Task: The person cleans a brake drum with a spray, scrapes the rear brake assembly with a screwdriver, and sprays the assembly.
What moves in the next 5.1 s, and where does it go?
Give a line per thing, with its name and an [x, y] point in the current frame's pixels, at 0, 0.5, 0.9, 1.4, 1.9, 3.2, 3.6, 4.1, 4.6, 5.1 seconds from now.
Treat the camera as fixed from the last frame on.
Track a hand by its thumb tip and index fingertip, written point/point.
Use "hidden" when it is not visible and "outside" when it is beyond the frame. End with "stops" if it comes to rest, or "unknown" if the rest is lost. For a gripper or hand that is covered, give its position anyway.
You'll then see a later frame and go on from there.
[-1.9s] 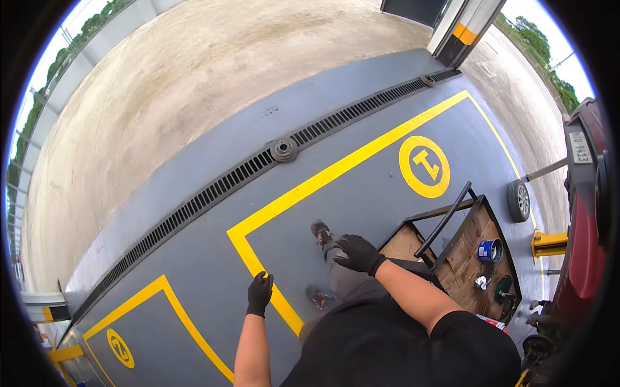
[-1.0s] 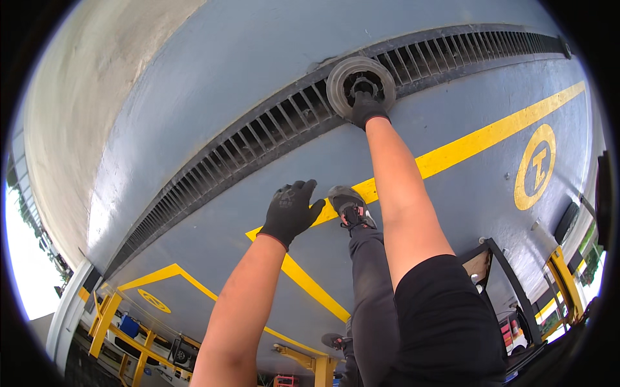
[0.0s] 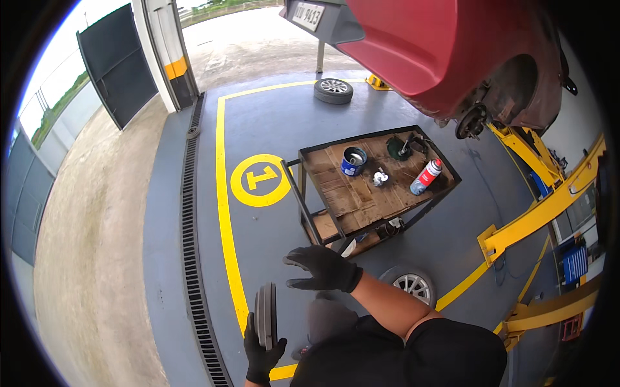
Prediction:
grey metal brake drum: [266, 315] [364, 244] [363, 211] [352, 216] [351, 213] [354, 214] [364, 206] [361, 204] [361, 206] [355, 211]
left hand: [285, 340]/[257, 316] [367, 256]/[346, 234] [367, 216]/[351, 198] [352, 214]/[338, 204] [355, 208]/[337, 201] [357, 215]/[340, 205] [374, 204]/[357, 196] [373, 196]/[359, 190] [365, 198]/[357, 192] [365, 200]/[348, 190]
right hand: [292, 286]/[289, 262] [390, 230]/[392, 226] [416, 207]/[419, 206] [458, 190]/[459, 189] [349, 240]/[343, 231] [360, 257]/[347, 239] [359, 244]/[348, 228] [360, 249]/[348, 225] [367, 237]/[345, 225] [356, 248]/[348, 224]

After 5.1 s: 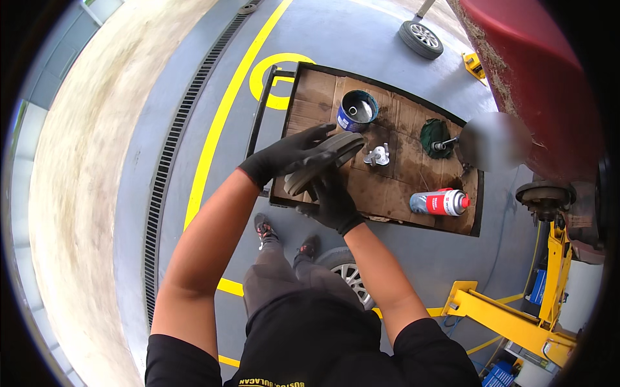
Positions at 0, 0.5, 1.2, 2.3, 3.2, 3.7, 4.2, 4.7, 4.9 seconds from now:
grey metal brake drum: [325, 162] [345, 158] [335, 169] [321, 156] [342, 146] [339, 147] [335, 162] [325, 158] [322, 158]
dark piece of sandpaper: hidden hidden hidden hidden hidden hidden [350, 191] [401, 205] [401, 202]
left hand: [337, 159]/[334, 128] [350, 171]/[348, 138] [362, 159]/[336, 158] [310, 155]/[310, 139] [342, 146]/[334, 132] [344, 146]/[334, 132] [341, 183]/[335, 143] [337, 190]/[346, 165] [336, 189]/[345, 167]
right hand: [301, 206]/[307, 171] [314, 210]/[316, 173] [272, 227]/[287, 185] [299, 200]/[297, 180] [326, 187]/[311, 175] [327, 186]/[317, 172] [360, 195]/[360, 186] [398, 211]/[405, 200] [384, 177]/[404, 159]

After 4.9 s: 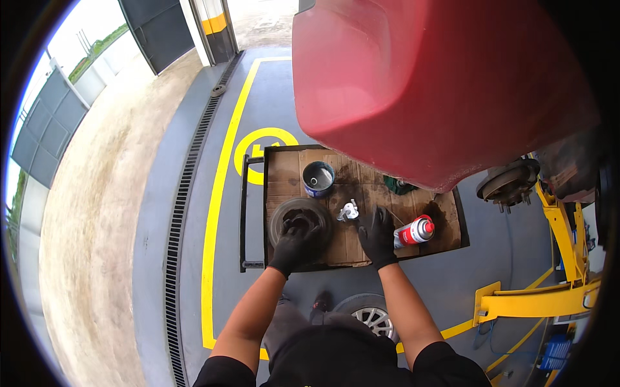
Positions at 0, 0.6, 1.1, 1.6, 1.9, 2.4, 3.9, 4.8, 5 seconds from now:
grey metal brake drum: [301, 225] [299, 225] [302, 220] [308, 224] [288, 215] [292, 225] [280, 221] [311, 224] [314, 228]
brake cleaner spray can: [414, 232] [414, 232] [414, 232] [415, 225] [382, 261] [304, 279] [336, 278] [396, 214] [401, 209]
open blue grease tin: [318, 179] [293, 161] [285, 156] stops
dark piece of sandpaper: [378, 243] [374, 235] [371, 228] stops
left hand: [320, 248]/[322, 228] [321, 245]/[326, 226] [321, 253]/[323, 226] [312, 248]/[320, 221] [288, 213]/[284, 191] [281, 217]/[285, 201] [254, 203]/[269, 202] [319, 230]/[310, 204] [322, 237]/[313, 207]
right hand: [359, 226]/[371, 205] [292, 171]/[303, 133] [340, 259]/[352, 238] [404, 219]/[426, 199] [371, 257]/[394, 227] [312, 251]/[313, 236] [327, 268]/[343, 241] [390, 217]/[417, 196] [371, 237]/[391, 217]

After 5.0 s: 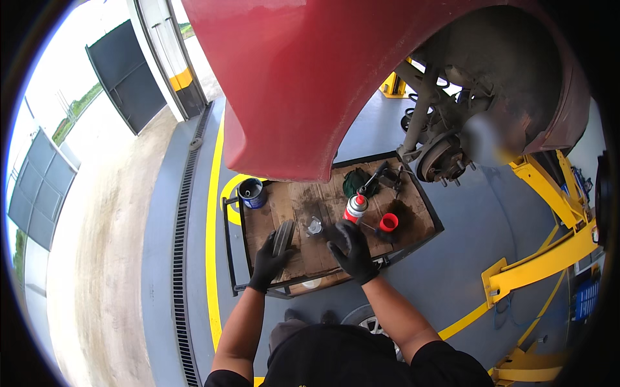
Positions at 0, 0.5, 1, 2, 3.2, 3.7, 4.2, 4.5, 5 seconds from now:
grey metal brake drum: [282, 246] [267, 232] [295, 267] [300, 239] [330, 239] stops
blue and black screwdriver: [377, 231] [377, 231] [377, 231] [377, 231] [423, 220] [499, 159] [503, 136] [499, 141] [492, 149]
left hand: [293, 252]/[281, 229] [277, 270]/[286, 246] [290, 260]/[307, 265] [278, 253]/[262, 244] [441, 135]/[438, 126] [445, 128]/[437, 127] [477, 151]/[471, 133] [475, 149]/[472, 135] [475, 152]/[475, 141]
right hand: [333, 243]/[345, 222] [286, 235]/[293, 209] [317, 254]/[334, 224] [284, 246]/[285, 226] [436, 228]/[433, 216] [520, 144]/[523, 129] [509, 131]/[521, 110] [522, 119]/[507, 105] [538, 150]/[516, 142]

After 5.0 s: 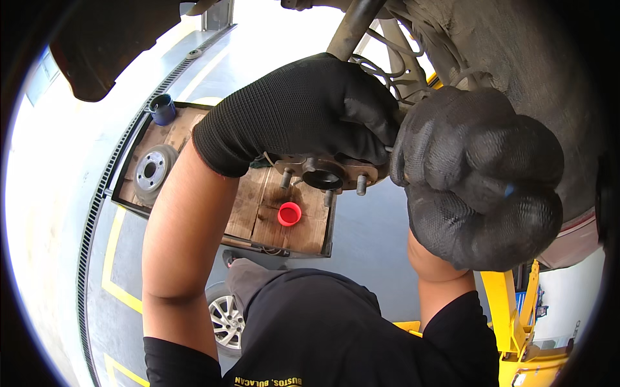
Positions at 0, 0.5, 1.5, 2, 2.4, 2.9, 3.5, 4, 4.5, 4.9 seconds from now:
blue and black screwdriver: [397, 151] hidden hidden hidden hidden [385, 149] [472, 197] [444, 153] [428, 137] [415, 115]
left hand: [372, 151]/[389, 132] [362, 152]/[379, 129] [366, 146]/[380, 127] [362, 146]/[383, 132] [366, 151]/[378, 124] [365, 153]/[379, 124] [356, 120]/[376, 106] [317, 136]/[353, 85] [341, 96]/[335, 68] [330, 102]/[358, 85]
right hand: [547, 244]/[480, 150] [540, 209]/[452, 145] [441, 129]/[414, 88] [513, 214]/[459, 133] [539, 166]/[464, 105] [532, 164]/[450, 131] [565, 269]/[524, 259] [538, 197]/[515, 184] [519, 173]/[502, 155] [513, 153]/[500, 130]

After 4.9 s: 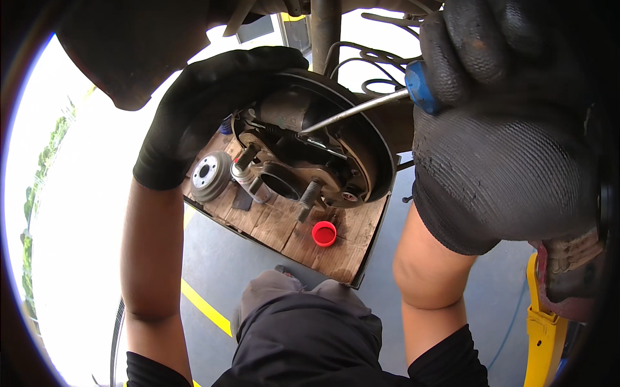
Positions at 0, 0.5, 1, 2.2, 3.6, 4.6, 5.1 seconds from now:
blue and black screwdriver: [411, 90] [428, 96] [501, 135] [337, 173] [305, 132] [247, 73] [219, 116]
left hand: [242, 90]/[284, 61] [280, 121]/[305, 60] [310, 148]/[324, 74] [256, 96]/[286, 60] [302, 71]/[330, 62] [330, 119]/[332, 80] [329, 111]/[329, 80]

